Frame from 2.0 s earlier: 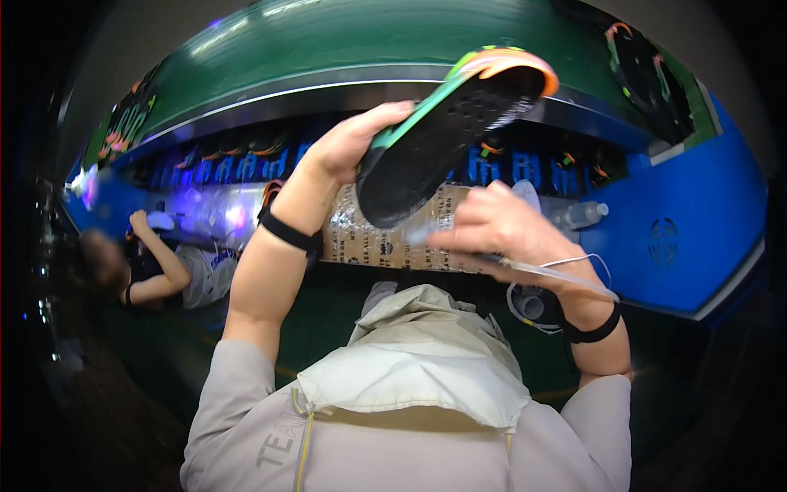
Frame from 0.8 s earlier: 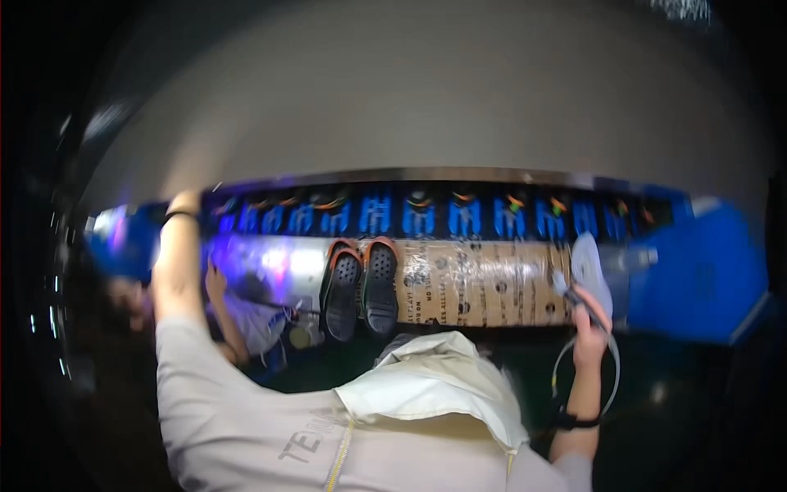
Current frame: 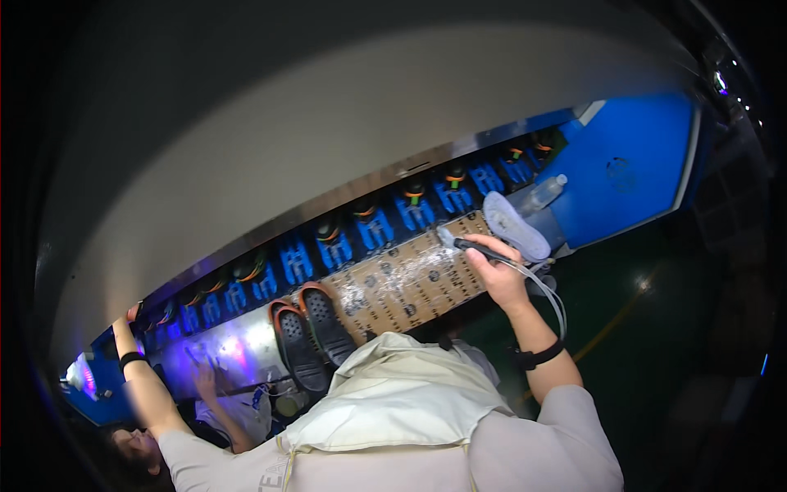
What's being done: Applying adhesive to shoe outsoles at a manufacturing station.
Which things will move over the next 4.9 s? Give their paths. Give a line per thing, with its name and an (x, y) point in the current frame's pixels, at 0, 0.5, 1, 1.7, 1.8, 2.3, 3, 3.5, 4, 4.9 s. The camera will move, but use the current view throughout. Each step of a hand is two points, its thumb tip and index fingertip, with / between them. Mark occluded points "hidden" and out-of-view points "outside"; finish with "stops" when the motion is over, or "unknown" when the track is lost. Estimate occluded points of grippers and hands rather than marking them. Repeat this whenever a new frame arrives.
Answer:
glue brush with feed tube: (477, 248) (490, 231) (439, 212) (433, 226) (458, 247) (453, 276) (469, 285) (469, 277) (478, 288) (433, 226)
black outsole with orange-green trim: (135, 311) (287, 286) (418, 255) (425, 254) (415, 253) (395, 255) (369, 253) (423, 209) (428, 219) (411, 275)
left hand: (116, 284)/(108, 281) (300, 286)/(306, 251) (375, 265)/(411, 229) (372, 256)/(407, 217) (371, 256)/(406, 219) (348, 264)/(396, 216) (311, 266)/(387, 212) (360, 188)/(408, 175) (419, 177)/(421, 213) (392, 287)/(422, 264)
right hand: (473, 252)/(472, 239) (487, 235)/(480, 229) (436, 218)/(427, 210) (439, 241)/(424, 224) (448, 264)/(428, 250) (461, 291)/(446, 282) (483, 308)/(465, 302) (476, 291)/(453, 287) (485, 295)/(462, 291) (425, 234)/(420, 228)

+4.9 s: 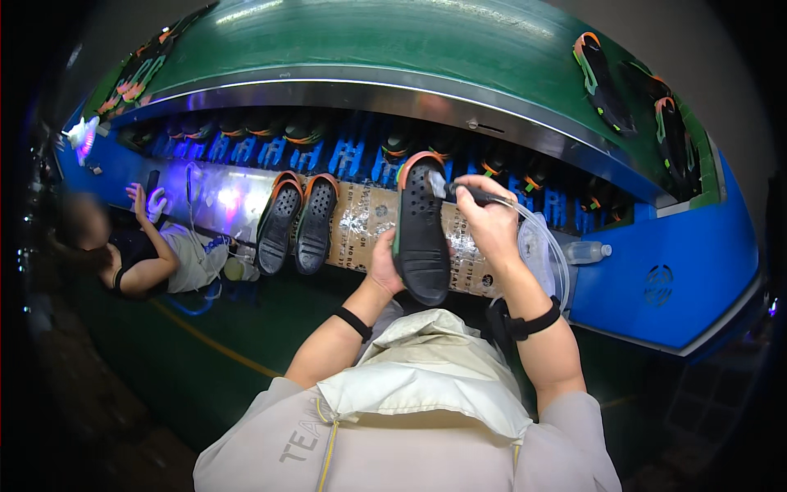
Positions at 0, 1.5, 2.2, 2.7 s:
glue brush with feed tube: (472, 192) (435, 234) (462, 293) (479, 271)
black outsole with orange-green trim: (422, 228) (390, 178) (429, 135) (492, 158)
left hand: (398, 227)/(438, 225) (345, 187)/(401, 167) (364, 111)/(455, 123) (466, 117)/(479, 126)
right hand: (460, 193)/(459, 187) (434, 266)/(425, 246) (467, 303)/(445, 285) (481, 277)/(461, 259)

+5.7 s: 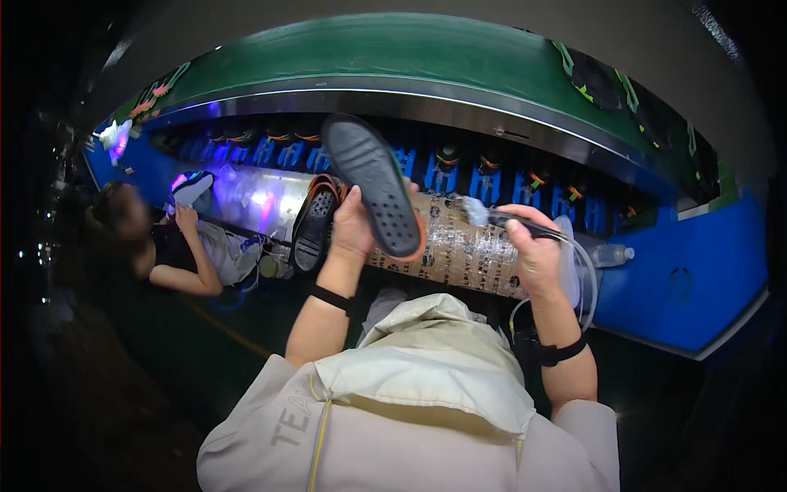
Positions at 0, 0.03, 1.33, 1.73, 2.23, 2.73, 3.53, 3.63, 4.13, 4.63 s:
glue brush with feed tube: (507, 219) (500, 218) (473, 226) (474, 221) (472, 246) (473, 260) (491, 237) (484, 236) (459, 182) (453, 189)
black outsole with orange-green trim: (374, 187) (385, 191) (443, 197) (406, 169) (411, 142) (486, 168) (392, 254) (402, 255) (439, 220) (425, 202)
left hand: (356, 186)/(391, 167) (355, 186)/(396, 170) (398, 172)/(449, 161) (355, 148)/(437, 143) (343, 114)/(439, 107) (481, 117)/(482, 161) (355, 242)/(396, 252) (372, 243)/(411, 256) (409, 222)/(447, 217) (389, 210)/(437, 197)
right hand: (505, 223)/(501, 210) (499, 221)/(494, 208) (460, 227)/(449, 207) (454, 254)/(447, 230) (469, 273)/(453, 249) (469, 272)/(446, 255) (486, 240)/(483, 233) (476, 238)/(473, 233) (443, 184)/(446, 175) (440, 200)/(440, 181)

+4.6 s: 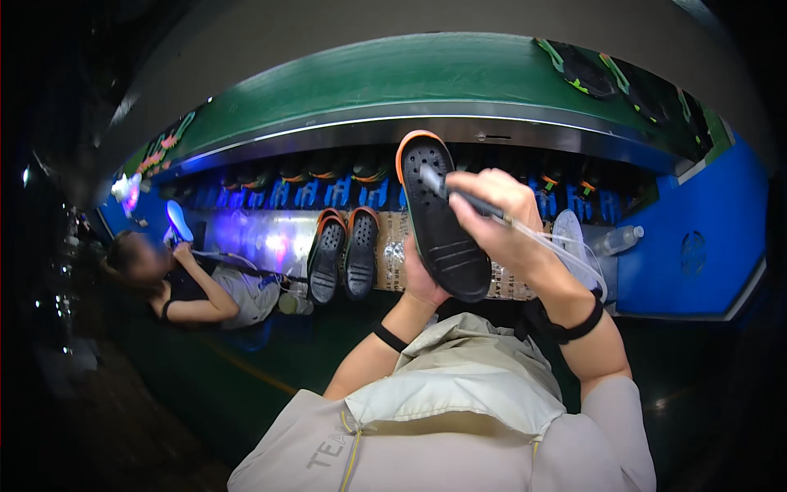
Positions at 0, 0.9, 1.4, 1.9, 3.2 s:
glue brush with feed tube: (465, 197) (427, 256) (448, 304) (470, 309) (572, 284)
black outsole with orange-green trim: (440, 218) (406, 210) (373, 201) (388, 184) (520, 53)
left hand: (407, 230)/(451, 211) (380, 231)/(419, 204) (335, 224)/(415, 190) (333, 186)/(422, 168) (481, 66)/(517, 87)
right hand: (454, 210)/(451, 192) (425, 266)/(405, 250) (445, 312)/(422, 298) (472, 312)/(444, 299) (559, 301)/(564, 272)

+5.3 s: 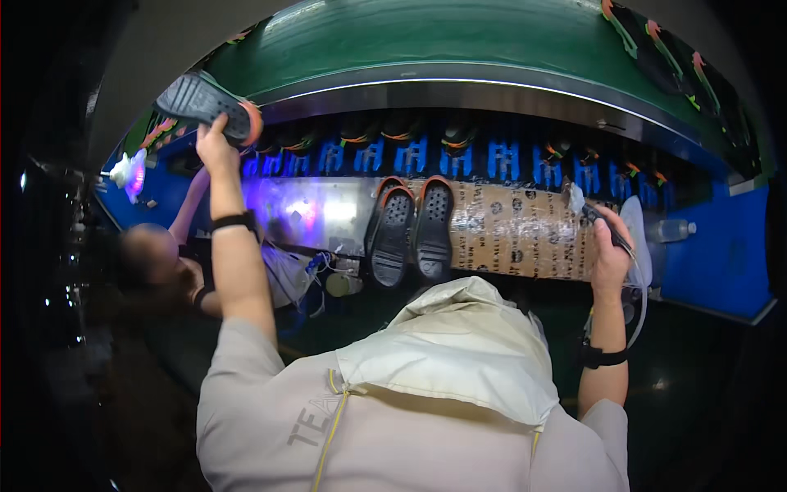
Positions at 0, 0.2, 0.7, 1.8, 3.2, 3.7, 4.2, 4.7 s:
glue brush with feed tube: (599, 221) (612, 226) (598, 191) (610, 183) (615, 251) (613, 243) (630, 229) (576, 223)
black outsole with orange-green trim: (209, 107) (334, 163) (545, 210) (565, 212) (537, 171) (606, 169) (497, 189) (506, 258)
left hand: (220, 111)/(218, 105) (328, 162)/(345, 145) (499, 191)/(548, 184) (526, 186)/(568, 173) (476, 151)/(569, 145) (590, 117)/(603, 141) (450, 183)/(489, 162) (482, 262)/(514, 256)
right hand: (596, 220)/(596, 206) (612, 226)/(607, 216) (596, 191)/(589, 181) (600, 206)/(598, 185) (610, 281)/(605, 262) (610, 267)/(600, 248) (624, 242)/(619, 228) (568, 224)/(564, 219)

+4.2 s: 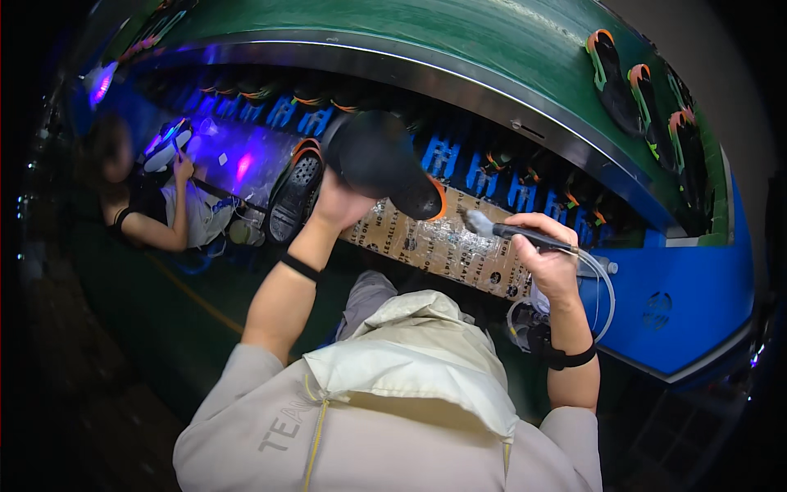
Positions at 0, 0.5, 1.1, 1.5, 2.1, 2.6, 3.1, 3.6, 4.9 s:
glue brush with feed tube: (514, 232) (469, 220) (441, 250) (420, 201) (387, 256) (396, 290) (411, 280) (437, 271) (532, 283)
black outsole with orange-green trim: (384, 164) (396, 241) (418, 190) (423, 198) (377, 167) (344, 164) (362, 152) (449, 162) (586, 90)
left hand: (338, 147)/(384, 137) (371, 240)/(407, 243) (377, 187)/(426, 182) (373, 194)/(419, 183) (334, 186)/(387, 172) (295, 167)/(385, 137) (314, 123)/(406, 126) (394, 111)/(435, 132) unknown
right hand: (504, 244)/(502, 228) (457, 219)/(456, 214) (431, 250)/(426, 234) (412, 204)/(411, 175) (383, 254)/(368, 235) (390, 303)/(371, 284) (413, 297)/(395, 280) (437, 287)/(416, 267) (521, 288)/(526, 269)

